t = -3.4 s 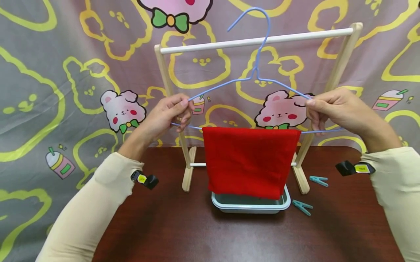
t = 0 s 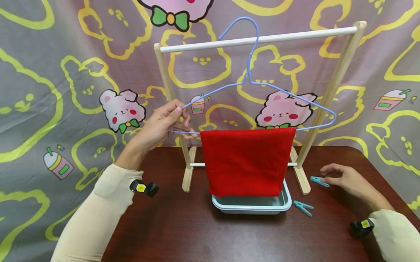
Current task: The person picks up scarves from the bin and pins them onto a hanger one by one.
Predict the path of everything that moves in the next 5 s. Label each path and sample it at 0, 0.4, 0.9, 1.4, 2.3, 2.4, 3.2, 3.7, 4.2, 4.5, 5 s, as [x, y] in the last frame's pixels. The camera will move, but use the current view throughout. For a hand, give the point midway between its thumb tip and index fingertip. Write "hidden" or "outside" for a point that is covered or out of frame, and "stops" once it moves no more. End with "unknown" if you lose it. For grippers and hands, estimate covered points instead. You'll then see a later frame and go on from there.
blue wire hanger: [247, 80] [248, 81] [249, 82] [248, 83] [251, 83] [251, 83] [251, 82] [255, 82] stops
teal clothespin: [320, 180] [319, 180] [319, 180] [318, 178] [332, 155] [331, 152] [308, 139] [274, 134] [250, 130] [239, 128] [227, 124]
left hand: [183, 113] [184, 113] [185, 114] [184, 115] [187, 113] [188, 113] [188, 112] [191, 112] stops
right hand: [321, 177] [319, 181] [322, 184] [321, 182] [335, 157] [336, 155] [310, 138] [278, 130] [251, 127] [241, 124] [228, 120]

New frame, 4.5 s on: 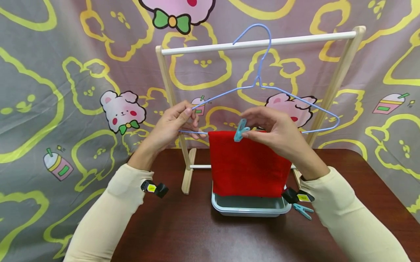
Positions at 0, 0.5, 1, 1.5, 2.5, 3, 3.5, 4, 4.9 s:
blue wire hanger: [258, 84] [259, 83] [260, 83] [262, 84] [266, 87] [266, 89] [263, 87] [258, 85] [255, 82]
teal clothespin: [241, 130] [228, 126] [221, 126] [221, 127] [218, 133] [218, 132] [216, 130] [213, 129] [210, 129]
right hand: [241, 126] [229, 122] [223, 122] [223, 124] [217, 129] [217, 127] [230, 127] [264, 143] [302, 191]

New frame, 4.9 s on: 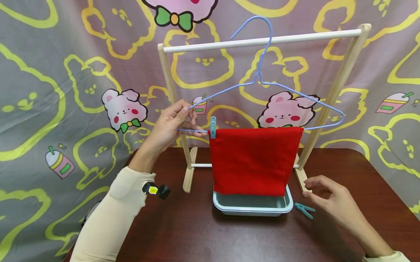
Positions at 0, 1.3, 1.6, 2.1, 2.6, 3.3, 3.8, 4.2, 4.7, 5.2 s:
teal clothespin: [304, 210] [304, 209] [306, 201] [315, 180] [314, 163] [310, 147] [309, 133] [306, 127] [303, 129] [302, 131]
right hand: [304, 191] [308, 214] [311, 206] [319, 181] [321, 161] [315, 143] [314, 130] [313, 124] [310, 126] [310, 130]

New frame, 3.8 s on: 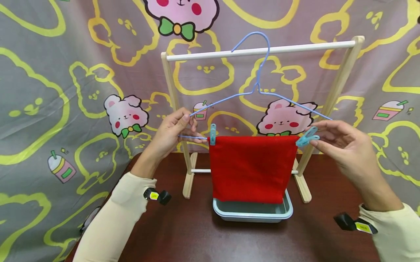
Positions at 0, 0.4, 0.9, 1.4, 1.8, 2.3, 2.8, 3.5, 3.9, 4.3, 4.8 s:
teal clothespin: [306, 138] [306, 132] [303, 134] [301, 136] [301, 138] [301, 139] [302, 140] [300, 149] [302, 148] [302, 147] [297, 137]
right hand: [312, 136] [311, 129] [308, 131] [308, 136] [305, 136] [305, 135] [306, 136] [305, 147] [306, 146] [305, 144] [304, 131]

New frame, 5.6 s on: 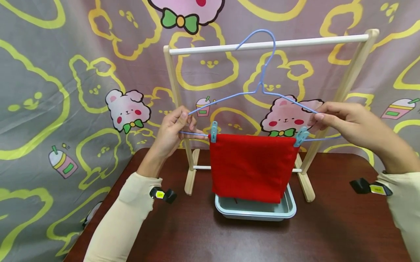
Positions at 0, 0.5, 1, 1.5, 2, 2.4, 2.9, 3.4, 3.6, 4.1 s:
blue wire hanger: [260, 90] [259, 90] [262, 77] [273, 55] [275, 35] [276, 24] [261, 51] [248, 67] [242, 73] [237, 79]
red scarf: [251, 167] [251, 168] [258, 162] [261, 146] [259, 134] [259, 125] [255, 135] [243, 136] [239, 138] [236, 138]
teal clothespin: [214, 132] [213, 133] [216, 125] [221, 105] [220, 91] [220, 80] [219, 96] [211, 101] [208, 105] [207, 108]
teal clothespin: [301, 137] [301, 136] [306, 127] [314, 112] [315, 99] [314, 89] [300, 103] [281, 113] [276, 115] [270, 119]
left hand: [187, 117] [188, 119] [186, 113] [181, 119] [184, 129] stops
right hand: [313, 122] [310, 121] [317, 109] [328, 93] [330, 77] [330, 67] [312, 85] [291, 97] [285, 100] [279, 105]

